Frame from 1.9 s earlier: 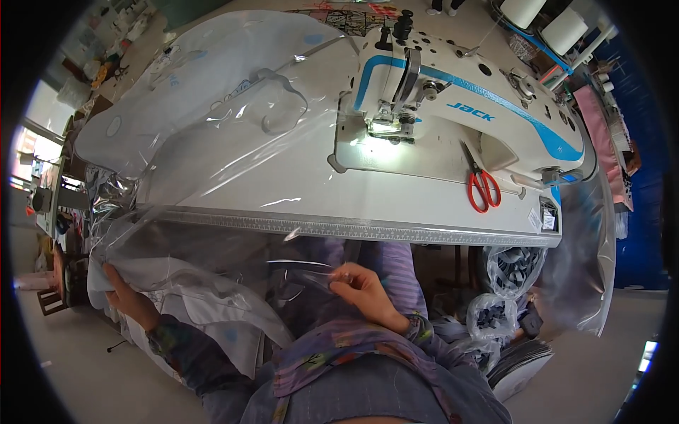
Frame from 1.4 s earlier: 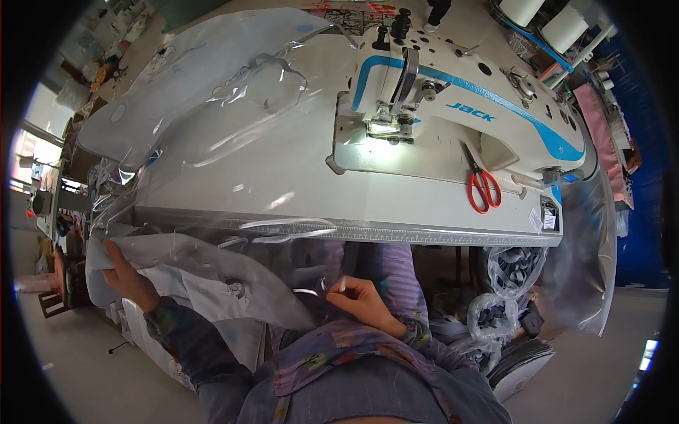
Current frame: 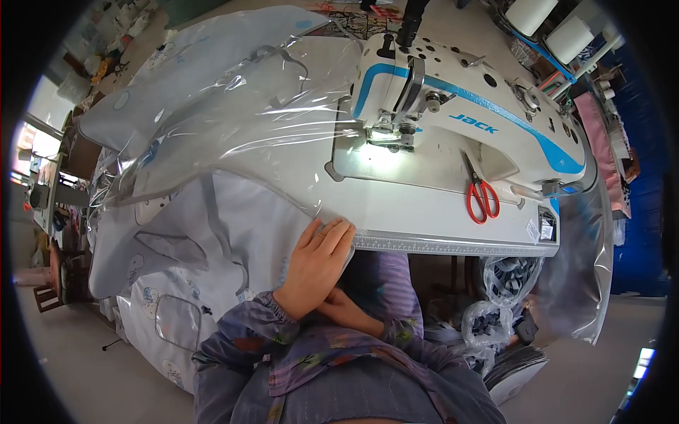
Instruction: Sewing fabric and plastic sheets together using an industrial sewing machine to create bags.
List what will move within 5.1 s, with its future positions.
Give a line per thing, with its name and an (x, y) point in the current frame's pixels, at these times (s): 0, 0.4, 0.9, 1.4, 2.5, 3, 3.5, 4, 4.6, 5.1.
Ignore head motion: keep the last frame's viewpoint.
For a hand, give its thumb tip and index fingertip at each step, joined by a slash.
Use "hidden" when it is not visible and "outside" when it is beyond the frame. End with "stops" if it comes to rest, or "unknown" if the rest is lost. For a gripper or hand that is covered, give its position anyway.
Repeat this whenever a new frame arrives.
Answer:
gray-trimmed fabric and clear plastic cover: (207, 175) (212, 161) (214, 149) (221, 146) (223, 134) (222, 133) (222, 130) (225, 122) (218, 122) (214, 125)
red-handled scissors: (478, 191) (478, 191) (478, 191) (478, 191) (478, 191) (478, 191) (478, 191) (474, 190) (343, 161) (353, 174)
left hand: (344, 252)/(350, 228) (342, 233)/(355, 210) (348, 194)/(360, 175) (356, 177)/(364, 159) (365, 157)/(358, 133) (369, 161)/(359, 129) (354, 154)/(358, 133) (351, 123)/(355, 115) (342, 132)/(345, 122) (339, 141)/(344, 120)
right hand: (309, 302)/(300, 298) (311, 287)/(303, 287) (327, 251)/(320, 245) (388, 172)/(385, 153) (417, 139)/(420, 135) (437, 152)/(436, 152) (597, 170)/(596, 172) (485, 206)/(490, 193) (359, 148)/(342, 162) (358, 170)/(352, 174)

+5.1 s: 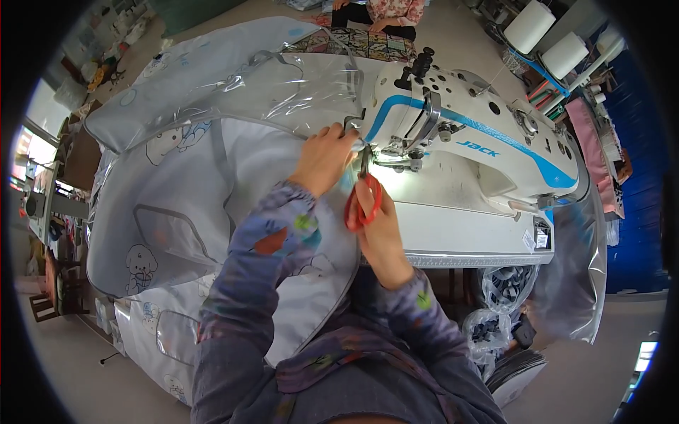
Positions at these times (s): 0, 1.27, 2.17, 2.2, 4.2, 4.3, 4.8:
gray-trimmed fabric and clear plastic cover: (221, 140) (278, 72) hidden hidden hidden hidden hidden
red-handled scissors: (364, 192) (478, 200) stops
stack of gray fabric pieces: (517, 377) (517, 377) (515, 377) (514, 377) (510, 377) (510, 378) (503, 391)
left hand: (345, 157)/(351, 137) (285, 108)/(291, 78) (190, 201)/(162, 187) (193, 204)/(165, 189) (187, 208)/(163, 195) (192, 214)/(168, 201) (254, 241)/(246, 233)
right hand: (367, 187)/(360, 191) (319, 283)/(313, 268) (500, 379)/(511, 385) (500, 381)/(512, 385) (499, 385)/(500, 385) (494, 378)/(499, 377) (410, 298)/(413, 288)

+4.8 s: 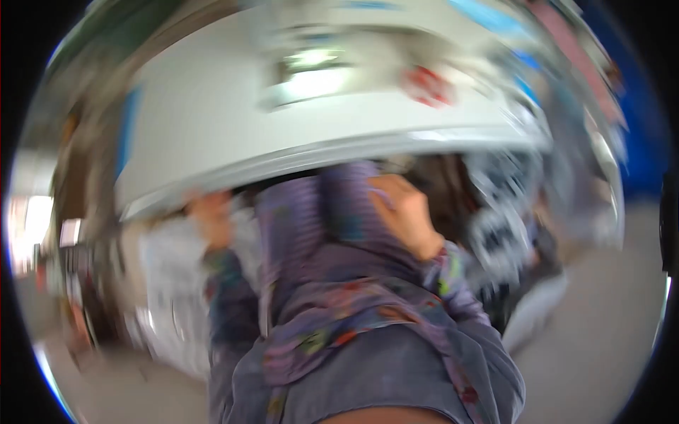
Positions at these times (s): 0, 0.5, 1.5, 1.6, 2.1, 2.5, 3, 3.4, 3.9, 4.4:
puppy-print fabric panel with window: (178, 291) (178, 291) (86, 298) (81, 237) (156, 134) (180, 137) (227, 121) (217, 105) stops
clear plastic sheet: hidden hidden hidden hidden hidden hidden (579, 159) (573, 157) (573, 157) (589, 149)
left hand: (224, 192)/(216, 188) (246, 240)/(234, 241) (89, 223)/(93, 198) (94, 124)/(107, 97) (237, 72)/(233, 60) (258, 103)/(251, 80) (208, 120)/(211, 104) (184, 144)/(183, 129) (193, 147)/(192, 134) (226, 126)/(229, 112)
right hand: (378, 198)/(377, 186) (267, 154)/(252, 137) (221, 263)/(188, 235) (219, 266)/(197, 247) (261, 167)/(254, 164) (292, 226)/(298, 224) (587, 209)/(583, 207) (600, 212)/(594, 218) (598, 200)/(595, 209) (635, 190)/(632, 187)

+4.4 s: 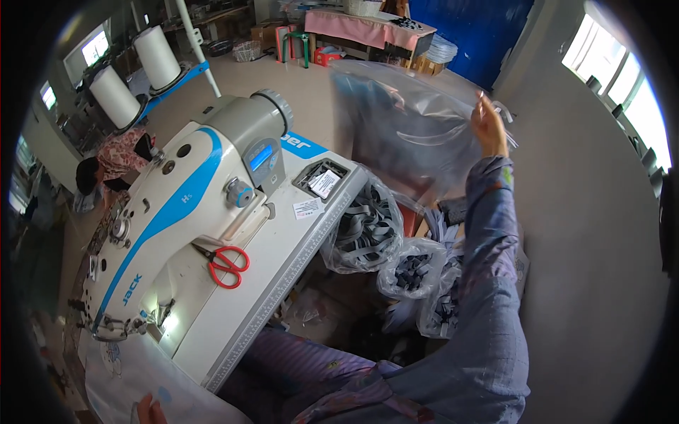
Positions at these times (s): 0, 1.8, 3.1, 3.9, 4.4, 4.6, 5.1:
puppy-print fabric panel with window: (143, 387) (143, 387) (154, 418) outside outside stops
clear plastic sheet: (414, 122) hidden (170, 411) outside outside stops

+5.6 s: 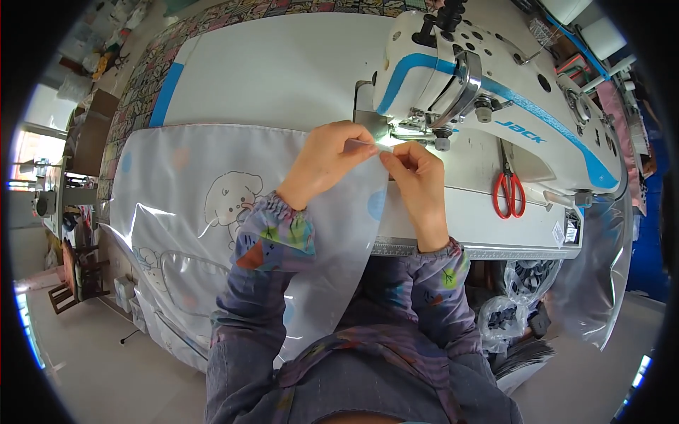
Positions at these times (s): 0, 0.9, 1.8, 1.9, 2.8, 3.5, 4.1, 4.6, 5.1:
red-handled scissors: (508, 185) (508, 185) (508, 185) (508, 185) (508, 185) (508, 185) (507, 182) (342, 179) (296, 142)
puppy-print fabric panel with window: (233, 244) (240, 232) (241, 229) (235, 233) (250, 229) (256, 204) (247, 197) stops
clear plastic sheet: (233, 244) (239, 238) (242, 236) (237, 242) (250, 244) (254, 215) (245, 204) (232, 212) (232, 208)
left hand: (374, 152)/(368, 147) (378, 132)/(375, 132) (380, 125)/(377, 121) (377, 133)/(376, 121) (381, 223)/(377, 182) (388, 163)/(377, 128) (351, 50)/(339, 49) (311, 140)/(308, 141) (304, 141)/(303, 140)
right hand: (382, 156)/(387, 161) (389, 164)/(394, 140) (444, 136)/(450, 129) (424, 167)/(431, 150) (367, 320)/(355, 298) (380, 258)/(373, 220) (513, 201)/(517, 178) (363, 178)/(334, 173) (293, 125)/(290, 144)

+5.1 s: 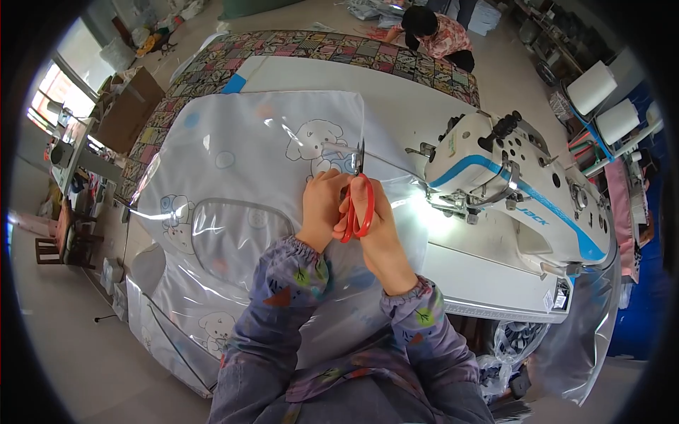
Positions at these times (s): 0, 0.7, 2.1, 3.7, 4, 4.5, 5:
red-handled scissors: (359, 193) (501, 257) stops
puppy-print fabric panel with window: (271, 228) (271, 228) (278, 221) (283, 229) (281, 227) (280, 213) (280, 199)
clear plastic sheet: (271, 233) (322, 244) (298, 263) (296, 255) (293, 251) (292, 238) (292, 226)
gray fabric strap: hidden hidden (389, 222) (358, 224) stops
left hand: (350, 190)/(349, 188) (348, 210)/(344, 191) (404, 289)/(412, 281) (397, 286)/(411, 264) (395, 286)/(409, 262) (405, 260)/(414, 236) (407, 283)/(407, 259)
right hand: (361, 178)/(346, 191) (490, 291)/(493, 287) (327, 272)/(323, 254) (440, 286)/(439, 283) (361, 344)/(356, 329) (366, 335)/(378, 290) (333, 324)/(329, 301)

